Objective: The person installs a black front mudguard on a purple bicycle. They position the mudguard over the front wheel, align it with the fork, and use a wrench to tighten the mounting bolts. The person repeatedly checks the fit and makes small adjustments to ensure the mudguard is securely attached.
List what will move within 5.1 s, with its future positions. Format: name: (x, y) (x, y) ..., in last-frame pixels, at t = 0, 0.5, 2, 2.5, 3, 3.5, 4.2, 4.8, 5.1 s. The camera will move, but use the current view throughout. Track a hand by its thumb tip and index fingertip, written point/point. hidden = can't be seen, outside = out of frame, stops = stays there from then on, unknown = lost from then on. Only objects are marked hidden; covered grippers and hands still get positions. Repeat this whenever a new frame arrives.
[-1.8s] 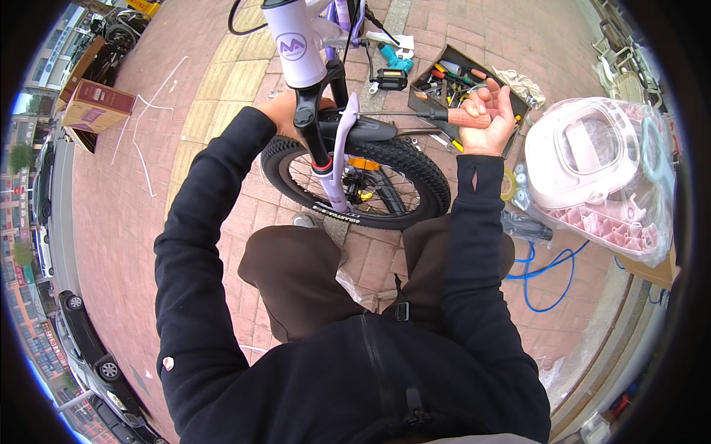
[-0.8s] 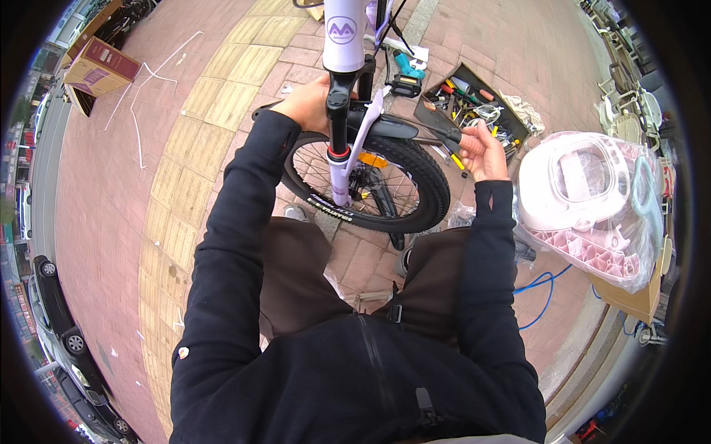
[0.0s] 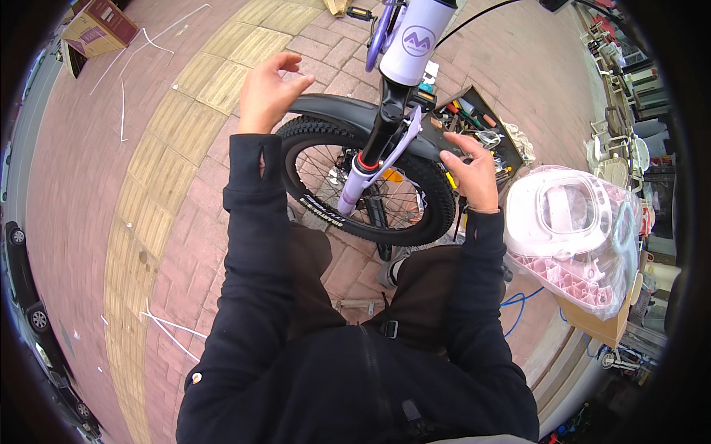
black front mudguard: (361, 114) (360, 116) (382, 132) (381, 130) (381, 129) (353, 113) (358, 115) (346, 110) (334, 113)
purple bicycle: (380, 142) (380, 142) (380, 142) (380, 142) (380, 142) (380, 142) (378, 141) (367, 138) (361, 139)
left hand: (309, 79)/(296, 59) (311, 124)/(318, 81) (349, 138)/(368, 109) (341, 143)/(375, 107) (329, 133)/(357, 102) (215, 32)/(217, 28) (296, 135)/(330, 90) (290, 118)/(325, 89) (285, 114)/(318, 92)
right hand: (444, 155)/(448, 140) (427, 162)/(430, 135) (410, 158)/(418, 138) (415, 171)/(423, 142) (423, 161)/(438, 128) (532, 137)/(531, 106) (436, 191)/(442, 165) (416, 202)/(433, 189) (414, 206)/(430, 191)

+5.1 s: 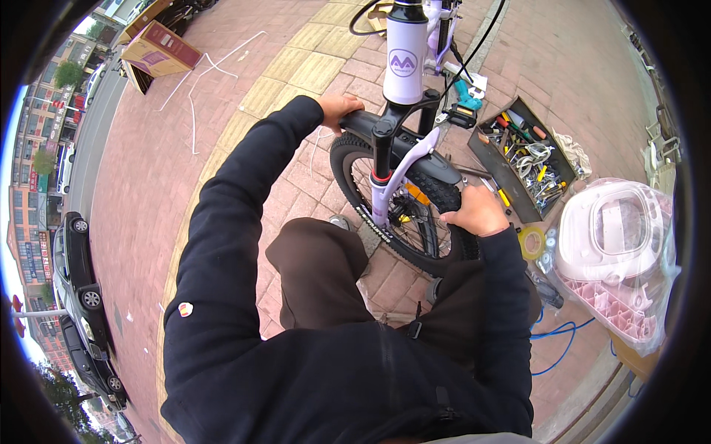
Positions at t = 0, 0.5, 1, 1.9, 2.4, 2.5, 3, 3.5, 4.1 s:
black front mudguard: (378, 132) (379, 142) (383, 144) (379, 141) (362, 143) (361, 142) (355, 142) (368, 142) (368, 145)
left hand: (334, 134)/(362, 113) (299, 134)/(330, 97) (351, 143)/(379, 121) (353, 126)/(364, 94) (350, 97)/(344, 111) (360, 91)/(354, 104) (341, 110)/(340, 122) (335, 121)/(337, 132) (339, 133)/(342, 142)
right hand: (446, 220)/(465, 205) (439, 221)/(458, 208) (438, 217)/(458, 208) (425, 222)/(450, 217) (400, 240)/(427, 233) (402, 239)/(429, 233) (408, 213)/(432, 211) (394, 186)/(418, 171) (408, 188)/(420, 177)

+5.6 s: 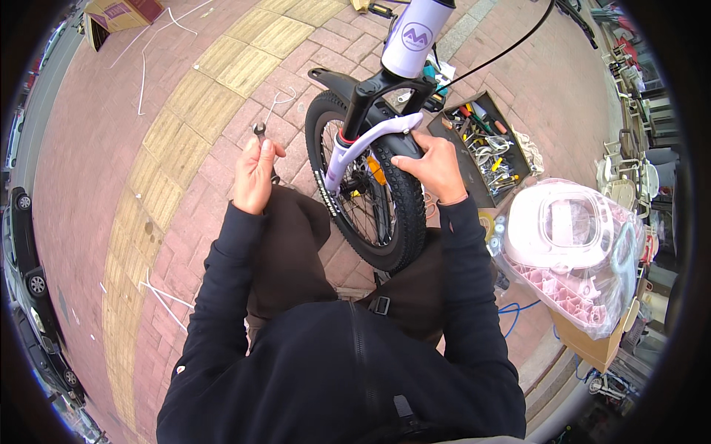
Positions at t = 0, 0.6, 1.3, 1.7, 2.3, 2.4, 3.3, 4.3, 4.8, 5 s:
black front mudguard: (375, 111) (348, 81) (402, 137) (404, 138) (372, 81) stops
orange-handled screwdriver: hidden hidden hidden hidden (480, 170) (463, 165) (421, 209) (437, 209) stops
small silver wrench: (264, 150) (405, 88) (387, 85) (392, 72) (394, 81) (393, 78) (395, 88) (408, 93) stops
purple bicycle: (369, 131) (383, 138) (375, 134) stops
left hand: (270, 138)/(282, 147) (410, 93)/(401, 94) (399, 85)/(385, 95) (404, 81)/(388, 87) (405, 88)/(391, 97) (405, 88)/(391, 97) (401, 102)/(392, 99) (407, 107)/(400, 103) stops
right hand: (397, 160)/(408, 142) (397, 163)/(409, 151) (391, 157)/(402, 142) (388, 155)/(402, 145) (581, 201)/(560, 171) (564, 193)/(541, 164) (426, 229)/(436, 217) (449, 229)/(445, 220) (460, 228)/(463, 213) (456, 228)/(452, 214)

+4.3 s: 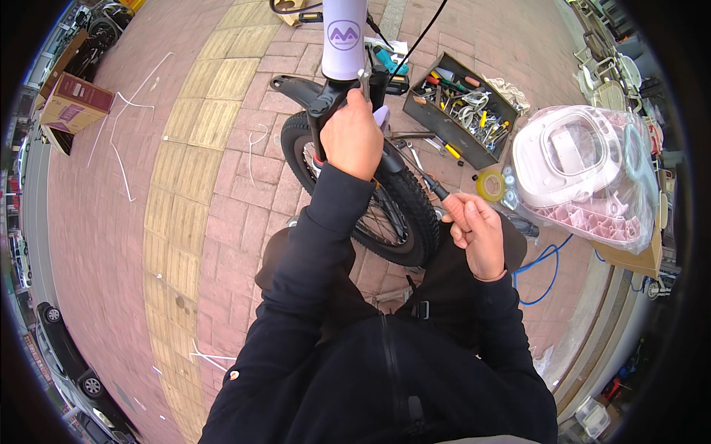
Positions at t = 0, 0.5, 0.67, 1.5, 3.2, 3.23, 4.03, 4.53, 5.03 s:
black front mudguard: (311, 97) (311, 97) (311, 97) (311, 97) (311, 97) (311, 97) (311, 97) (338, 123) (363, 130)
orange-handled screwdriver: (440, 191) (441, 192) (438, 191) (439, 191) (461, 171) (461, 171) (457, 198) (441, 138) (421, 138)
small silver wrench: (366, 91) (366, 89) (362, 87) (367, 87) (212, 111) (213, 109) (424, 201) (434, 180) (419, 180)
purple bicycle: (350, 139) (350, 139) (350, 139) (350, 139) (369, 144) (370, 143) (358, 147) stops
left hand: (370, 105)/(362, 104) (369, 104)/(360, 100) (367, 103)/(359, 102) (371, 101)/(361, 100) (217, 102)/(228, 107) (219, 101)/(231, 105) (412, 214)/(409, 206) (325, 142)/(340, 101) (338, 143)/(358, 110)
right hand: (457, 210)/(450, 201) (467, 206)/(465, 189) (463, 205)/(455, 192) (452, 205)/(456, 189) (446, 181)/(458, 160) (446, 182)/(458, 160) (426, 200)/(414, 189) (417, 151)/(418, 130) (401, 149)/(405, 129)

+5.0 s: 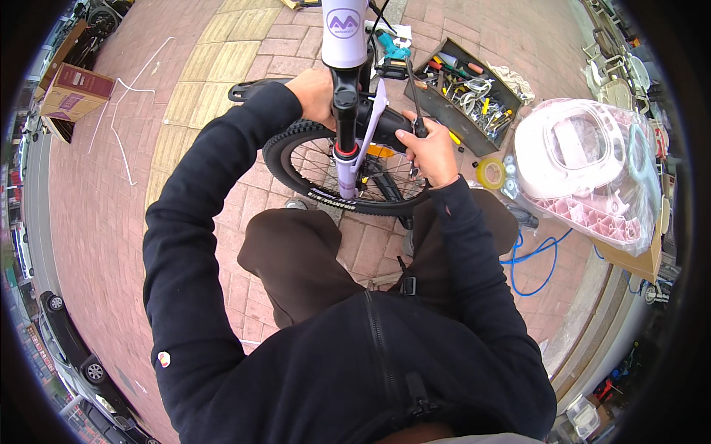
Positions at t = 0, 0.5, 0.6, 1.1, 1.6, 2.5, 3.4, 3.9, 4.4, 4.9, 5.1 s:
black front mudguard: (358, 113) (361, 112) (362, 112) (360, 111) (362, 105) (337, 98) (333, 105) (335, 102) (328, 99) stops
orange-handled screwdriver: (419, 122) (422, 122) (422, 122) (425, 120) (427, 116) (432, 114) (435, 131) (441, 133) stops
small silver wrench: (416, 164) (413, 162) (413, 162) (407, 157) (407, 153) (412, 147) (427, 170) (437, 172) stops
left hand: (335, 126)/(355, 93) (337, 136)/(366, 89) (337, 136)/(369, 91) (336, 136)/(366, 90) (334, 129)/(366, 86) (332, 120)/(336, 81) (342, 122)/(336, 94) (335, 115)/(344, 81) (300, 98)/(300, 88) (301, 104)/(302, 91) (297, 127)/(295, 88)
right hand: (398, 133)/(402, 113) (399, 136)/(403, 115) (400, 137)/(403, 115) (397, 134)/(403, 113) (401, 129)/(403, 109) (406, 124)/(408, 107) (412, 141)/(425, 123) (419, 143)/(429, 125) (427, 141)/(431, 126) stops

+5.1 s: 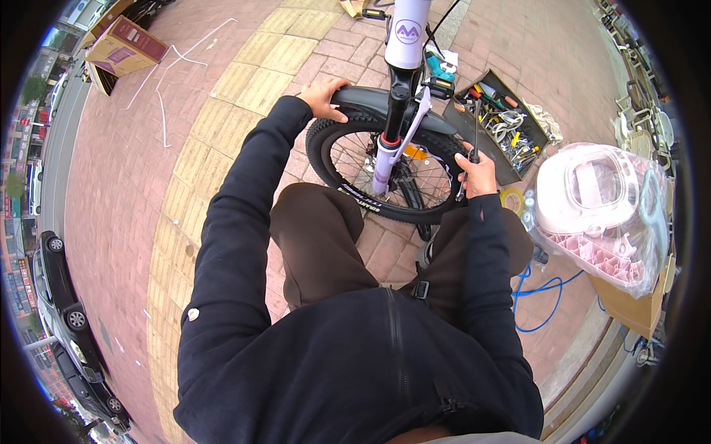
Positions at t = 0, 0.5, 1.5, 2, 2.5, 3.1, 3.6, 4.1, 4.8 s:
black front mudguard: (374, 101) (367, 95) (362, 106) (365, 108) (367, 108) (363, 113) (361, 104) (374, 107) (373, 111)
orange-handled screwdriver: (474, 152) (472, 166) (406, 225) (406, 228) (408, 227) (403, 230) (469, 163) (468, 148) (466, 146)
small silver wrench: (462, 189) (467, 206) hidden hidden hidden hidden hidden (463, 186) (459, 184)
left hand: (343, 121)/(348, 86) (328, 104)/(320, 95) (369, 70)/(367, 74) (385, 86)/(383, 83) (367, 85)/(368, 80) (361, 106)/(373, 91) (337, 95)/(338, 93) (341, 128)/(344, 88) (343, 128)/(339, 101)
right hand: (456, 156)/(462, 144) (458, 171)/(462, 158) (406, 232)/(415, 205) (410, 231)/(417, 203) (412, 231)/(420, 202) (406, 231)/(425, 197) (461, 175)/(465, 149) (448, 156)/(457, 141) (446, 152)/(455, 138)

